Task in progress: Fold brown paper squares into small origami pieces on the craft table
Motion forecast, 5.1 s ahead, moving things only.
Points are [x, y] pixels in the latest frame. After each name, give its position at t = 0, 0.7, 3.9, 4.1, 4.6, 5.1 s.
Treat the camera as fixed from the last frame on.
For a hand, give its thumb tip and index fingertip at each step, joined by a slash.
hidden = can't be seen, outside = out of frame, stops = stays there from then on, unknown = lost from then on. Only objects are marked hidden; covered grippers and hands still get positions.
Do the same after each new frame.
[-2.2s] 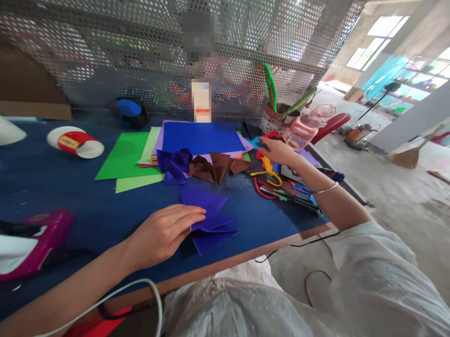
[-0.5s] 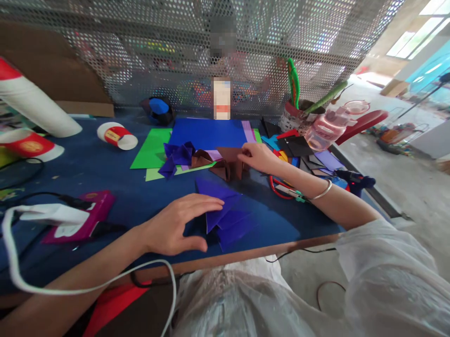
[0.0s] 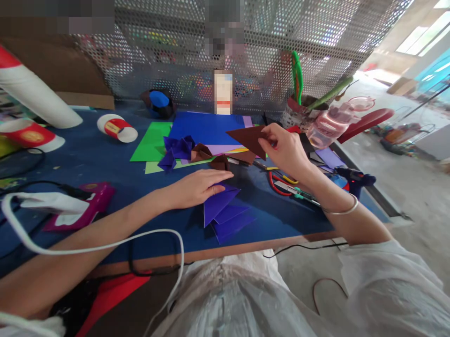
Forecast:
brown folded paper: [250, 139] [248, 144] [224, 192] [225, 191] [230, 185] [226, 188]
bunch of purple paper triangles: [225, 211] [225, 211] [156, 152] [165, 158] stops
left hand: [223, 188]/[232, 176] [212, 164]/[218, 156] [163, 148]/[123, 117] [192, 162]/[187, 141] [214, 186]/[222, 185] [210, 187]/[214, 186]
right hand: [261, 141]/[259, 135] [261, 147]/[257, 143] [230, 201]/[234, 201] [229, 200]/[233, 200] [245, 167]/[246, 165] [250, 156]/[246, 153]

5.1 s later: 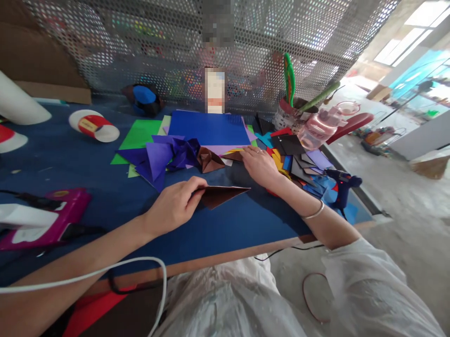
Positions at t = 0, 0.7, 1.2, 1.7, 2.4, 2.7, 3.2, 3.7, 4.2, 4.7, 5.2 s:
brown folded paper: [219, 195] [218, 191] [218, 190] [214, 191] [217, 194] [222, 204] [221, 207] stops
brown paper triangle: [234, 156] [236, 156] hidden hidden [235, 176] stops
black folded paper: hidden hidden hidden hidden hidden hidden [268, 148] [223, 148] [267, 91] [262, 117] [246, 123]
left hand: [202, 191]/[206, 190] [202, 191]/[206, 186] [201, 191]/[207, 186] [201, 190]/[203, 182] [202, 191]/[204, 188] [207, 196]/[210, 195] [206, 198]/[210, 199] [205, 201]/[209, 201] stops
right hand: [244, 158]/[239, 154] [246, 158]/[241, 156] [240, 171]/[231, 162] [237, 185]/[226, 171] [279, 172]/[277, 166] [305, 176]/[304, 181] [276, 150]/[277, 160] [234, 154]/[243, 160] [275, 103]/[272, 108] [267, 114]/[267, 119] unknown

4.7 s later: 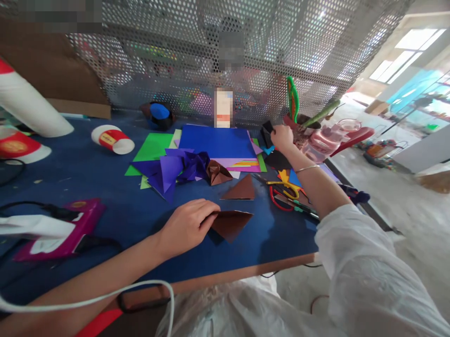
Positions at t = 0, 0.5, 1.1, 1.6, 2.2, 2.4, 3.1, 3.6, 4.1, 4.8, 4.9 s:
brown folded paper: [229, 223] [230, 223] [231, 220] [227, 203] [229, 205] [228, 209] [224, 218] [222, 220] [222, 222] stops
bunch of purple paper triangles: [162, 174] [162, 174] [162, 174] [162, 174] [168, 173] [168, 172] [162, 158] [152, 153] [162, 185] [163, 185] [160, 181]
black folded paper: [268, 132] [253, 138] [230, 146] [232, 153] stops
left hand: [214, 212]/[219, 214] [214, 212]/[218, 215] [214, 212]/[218, 213] [211, 205]/[214, 206] [169, 171]/[147, 146] [176, 174]/[155, 155] [158, 169]/[148, 156] [149, 152]/[141, 147] [163, 187]/[158, 177] [169, 191]/[154, 171] [167, 189]/[153, 170]

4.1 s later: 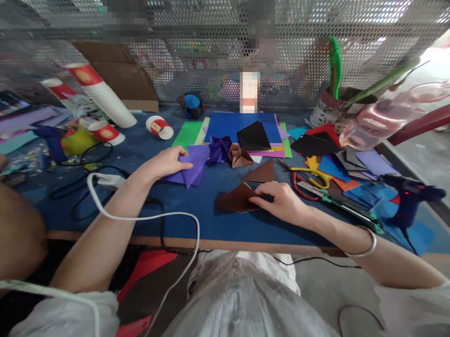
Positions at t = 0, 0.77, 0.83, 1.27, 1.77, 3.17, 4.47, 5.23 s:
brown paper triangle: [262, 172] [262, 172] [262, 172] [262, 172] [262, 172] [262, 172] [268, 174] [248, 170]
bunch of purple paper triangles: [191, 164] [192, 164] [190, 160] [190, 103] [214, 112] stops
left hand: [192, 165]/[188, 157] [197, 169]/[186, 152] [195, 167]/[185, 151] [188, 110]/[182, 89] [218, 98]/[213, 92] [219, 157]/[233, 134] [262, 178]/[275, 169] [269, 181]/[272, 175]

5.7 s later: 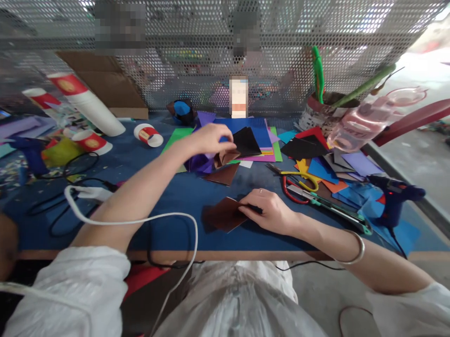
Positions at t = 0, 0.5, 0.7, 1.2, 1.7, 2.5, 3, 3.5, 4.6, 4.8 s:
brown folded paper: [224, 214] [229, 211] [228, 211] [226, 212] [226, 213] [226, 214] [227, 212] [227, 213] [236, 191] [238, 197]
brown paper triangle: [224, 174] [224, 174] [224, 174] [224, 174] [224, 174] [212, 169] [198, 163] hidden hidden [214, 177]
bunch of purple paper triangles: [205, 119] [209, 124] [209, 125] [237, 136] [252, 141] [243, 140] stops
black folded paper: [246, 142] [246, 142] [246, 142] [250, 149] [258, 162] stops
brown origami piece: [225, 156] [228, 160] [228, 160] [228, 160] [228, 160] [217, 151] [208, 149] stops
right hand: [241, 207]/[239, 209] [242, 203]/[240, 205] [242, 203]/[239, 206] [241, 205]/[239, 208] [241, 206]/[239, 209] [241, 207]/[239, 209] [242, 207]/[239, 209] [241, 207]/[239, 209] [250, 191]/[244, 192] [252, 192]/[244, 186]

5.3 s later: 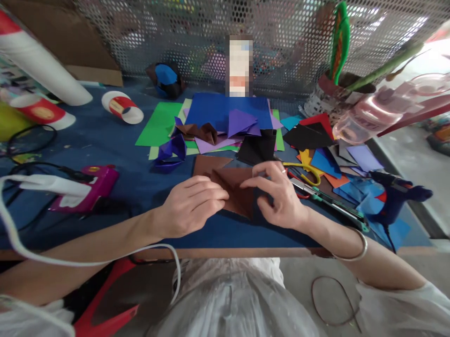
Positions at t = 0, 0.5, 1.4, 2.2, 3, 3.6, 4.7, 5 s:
brown folded paper: [235, 190] [234, 193] [234, 201] [233, 196] [234, 192] [236, 191] stops
left hand: [216, 201]/[228, 210] [215, 195]/[221, 204] [220, 206]/[231, 206] [221, 201]/[226, 197] [220, 201]/[226, 194] [226, 214]/[237, 203] stops
right hand: [259, 191]/[242, 187] [245, 205]/[244, 210] [243, 213]/[242, 214] [240, 189]/[247, 195] [241, 186]/[250, 193] [240, 185]/[249, 193] [239, 187]/[248, 190] [243, 194]/[250, 176]

